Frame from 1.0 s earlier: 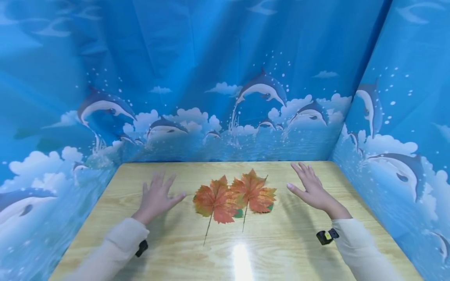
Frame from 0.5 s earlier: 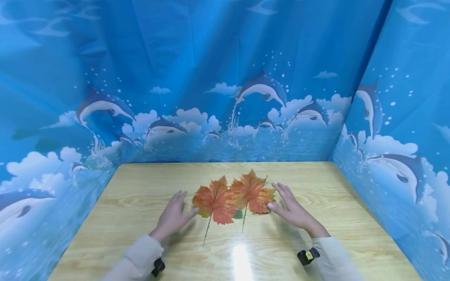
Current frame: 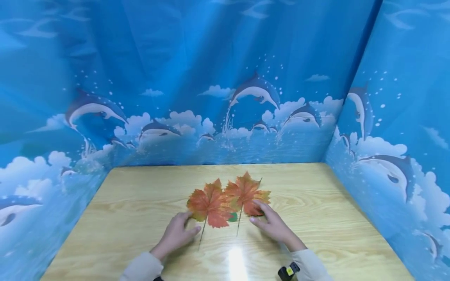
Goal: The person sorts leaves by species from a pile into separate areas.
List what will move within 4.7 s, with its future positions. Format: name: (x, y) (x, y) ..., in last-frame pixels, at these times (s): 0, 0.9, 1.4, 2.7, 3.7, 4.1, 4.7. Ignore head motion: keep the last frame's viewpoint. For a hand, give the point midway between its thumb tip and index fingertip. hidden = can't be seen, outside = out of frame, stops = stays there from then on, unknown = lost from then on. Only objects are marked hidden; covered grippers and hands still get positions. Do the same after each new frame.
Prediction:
left hand: (196, 220) (205, 233) (203, 234) (202, 236) (198, 233) (197, 231) (188, 222)
right hand: (251, 209) (237, 216) (237, 217) (239, 222) (243, 222) stops

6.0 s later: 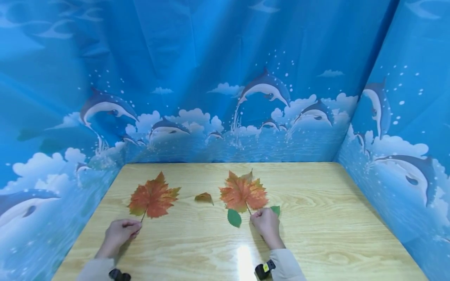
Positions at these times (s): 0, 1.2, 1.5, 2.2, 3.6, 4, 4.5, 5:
large orange maple leaf: (243, 192) (247, 190) (248, 179) (215, 179) (169, 196) (172, 194) (175, 191) (177, 189)
right hand: (254, 220) (258, 215) (256, 208) (227, 207) (180, 220) (179, 218) (177, 216) (177, 214)

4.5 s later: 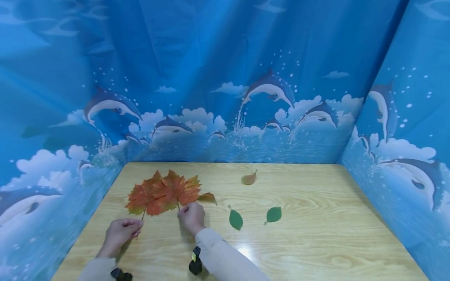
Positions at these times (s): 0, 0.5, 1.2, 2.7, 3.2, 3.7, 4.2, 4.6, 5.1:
right hand: (179, 215) (179, 214) (178, 213) (212, 179) (256, 167) (256, 175) (255, 174) (253, 175) (251, 178)

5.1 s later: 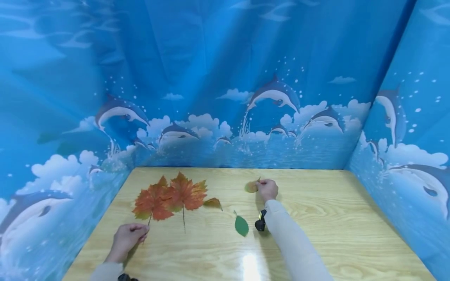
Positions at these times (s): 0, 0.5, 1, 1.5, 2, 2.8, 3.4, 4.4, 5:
left hand: (146, 229) (146, 229) (165, 208) (208, 208) (220, 208) stops

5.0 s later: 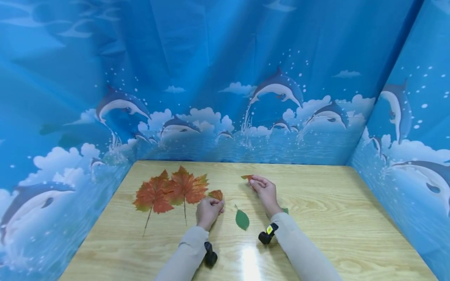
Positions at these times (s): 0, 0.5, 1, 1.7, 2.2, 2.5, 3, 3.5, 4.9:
small orange-brown leaf: (216, 194) (216, 195) (220, 189) (249, 183) (248, 188) stops
small orange-brown leaf: (247, 177) (250, 177) (251, 177) (259, 184) stops
left hand: (223, 203) (222, 203) (224, 199) (248, 191) (247, 197) (249, 197) (249, 198) (249, 197) (237, 207)
right hand: (251, 178) (252, 180) (251, 183) (257, 188) (256, 193) stops

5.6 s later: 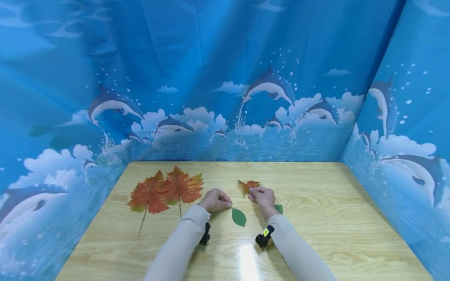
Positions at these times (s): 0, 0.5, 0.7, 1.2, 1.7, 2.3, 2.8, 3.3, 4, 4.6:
small green leaf: (279, 209) (279, 209) (279, 209) (279, 209) (274, 210) (274, 210) (275, 208) (275, 207) (276, 205) (271, 202)
right hand: (250, 190) (253, 189) (258, 189) (272, 202) (270, 219) (266, 221) (267, 222) (266, 222) (268, 221) (271, 220)

